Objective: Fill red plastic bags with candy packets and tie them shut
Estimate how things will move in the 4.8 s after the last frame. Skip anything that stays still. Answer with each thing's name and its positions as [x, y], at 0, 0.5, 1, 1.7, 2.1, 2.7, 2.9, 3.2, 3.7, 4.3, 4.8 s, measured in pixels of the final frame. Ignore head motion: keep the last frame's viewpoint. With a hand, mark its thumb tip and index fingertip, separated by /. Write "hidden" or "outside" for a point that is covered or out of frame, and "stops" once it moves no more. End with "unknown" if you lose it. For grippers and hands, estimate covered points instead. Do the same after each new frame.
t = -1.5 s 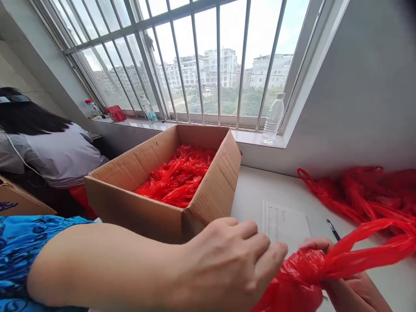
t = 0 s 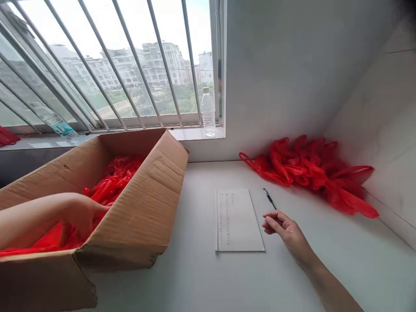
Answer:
red plastic bag of candy: [263, 167] [263, 167] [263, 167] [247, 177] [240, 219] [240, 214] [240, 215] [245, 215] [244, 212] [242, 218] [242, 218]
right hand: [268, 217]/[263, 219] [265, 220]/[260, 222] [271, 183]/[267, 182] [261, 173]/[257, 174] [255, 215]/[255, 218] [251, 215]/[246, 207] [251, 213]/[242, 205] [264, 216]/[252, 204] [251, 220]/[251, 212] [253, 222]/[248, 215] [259, 219]/[256, 213]

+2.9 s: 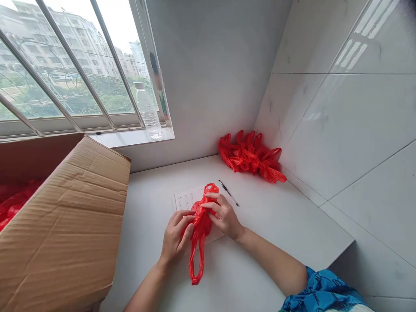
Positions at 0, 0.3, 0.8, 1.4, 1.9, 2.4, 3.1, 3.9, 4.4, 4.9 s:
red plastic bag of candy: [202, 218] [207, 215] [205, 213] [203, 219] [203, 221] [200, 219] [203, 223] [208, 224] [214, 210] [211, 216]
left hand: [191, 222]/[198, 218] [204, 228]/[199, 207] [203, 226]/[194, 207] [199, 222]/[201, 222] [190, 217]/[192, 209] [181, 213]/[183, 215] [193, 219]/[194, 219] [192, 249]/[203, 259] [205, 226]/[207, 223] [196, 222]/[187, 223]
right hand: [210, 211]/[201, 207] [221, 210]/[210, 203] [212, 218]/[211, 211] [213, 219]/[207, 215] [217, 215]/[214, 210] [224, 202]/[223, 206] [215, 211]/[216, 215] [214, 222]/[215, 225] [215, 207]/[212, 207] [211, 211]/[209, 212]

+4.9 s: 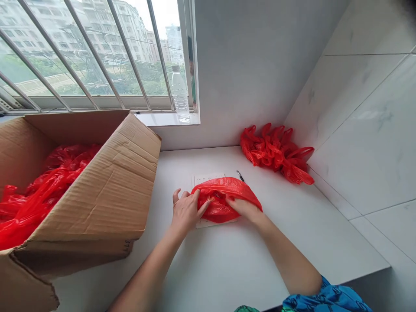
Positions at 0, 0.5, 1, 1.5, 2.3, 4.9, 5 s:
left hand: [210, 200]/[202, 199] [203, 200]/[204, 193] [207, 203]/[207, 209] [201, 200]/[202, 207] [200, 201]/[202, 207] [193, 212]/[205, 187] [193, 212]/[206, 187]
right hand: [225, 193]/[222, 194] [218, 198]/[216, 204] [220, 193]/[215, 194] [221, 194]/[214, 197] [222, 194]/[215, 199] unknown

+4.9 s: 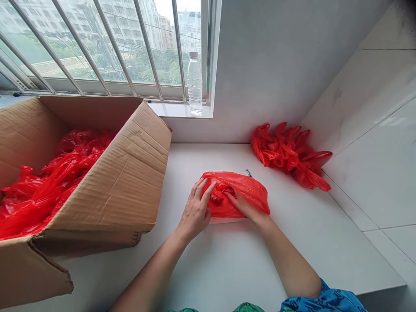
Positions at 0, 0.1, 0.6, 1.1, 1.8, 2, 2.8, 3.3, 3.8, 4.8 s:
left hand: [202, 207]/[216, 183] [202, 207]/[217, 184] [202, 208]/[216, 185] [214, 201]/[216, 199] [212, 199]/[212, 204] [212, 198]/[212, 203] [213, 200]/[214, 203] [214, 199]/[216, 189] [214, 200]/[215, 199] [212, 198]/[214, 202]

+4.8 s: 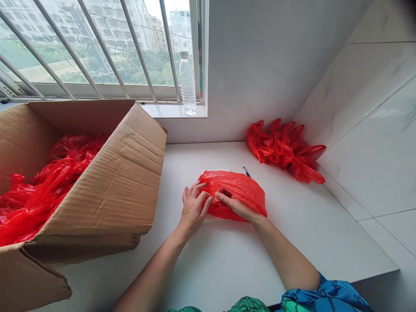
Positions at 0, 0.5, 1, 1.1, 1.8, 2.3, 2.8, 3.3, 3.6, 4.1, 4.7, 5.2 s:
red plastic bag of candy: [231, 193] [230, 193] [230, 194] [228, 196] [231, 202] [226, 181] [214, 171] [224, 186] [223, 179] [216, 192] [216, 190] [219, 190]
left hand: [210, 197]/[211, 201] [207, 202]/[213, 195] [206, 200]/[213, 185] [205, 199]/[210, 185] [200, 206]/[197, 215] [191, 166]/[174, 144] [168, 133]/[166, 128] [221, 195]/[213, 161] [199, 153]/[205, 157] [193, 160]/[199, 158] [215, 167]/[214, 174] [218, 170]/[217, 166]
right hand: [220, 191]/[217, 197] [226, 201]/[226, 201] [226, 191]/[223, 189] [230, 194]/[224, 189] [268, 209]/[268, 213] [280, 148]/[281, 148] [274, 138]/[272, 136] [245, 191]/[235, 169] [254, 154]/[249, 161] [220, 201]/[212, 181] [214, 172]/[212, 162] [227, 157]/[215, 161]

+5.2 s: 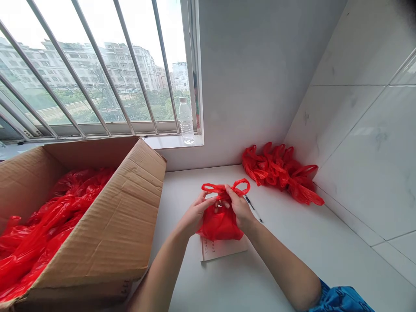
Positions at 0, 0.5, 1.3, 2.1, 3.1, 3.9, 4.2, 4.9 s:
red plastic bag of candy: [220, 220] [220, 225] [216, 223] [221, 236] [220, 227] stops
left hand: [218, 198]/[218, 195] [221, 206]/[220, 196] [204, 190]/[201, 187] [219, 226]/[216, 213] [216, 221]/[212, 204] [216, 220]/[214, 205] [217, 220]/[214, 206] [213, 221]/[211, 204]
right hand: [227, 185]/[215, 189] [217, 205]/[216, 195] [223, 210]/[215, 208] [228, 249]/[222, 210] [215, 232]/[217, 204] [215, 231]/[216, 205] [215, 231]/[215, 205] [220, 225]/[219, 209]

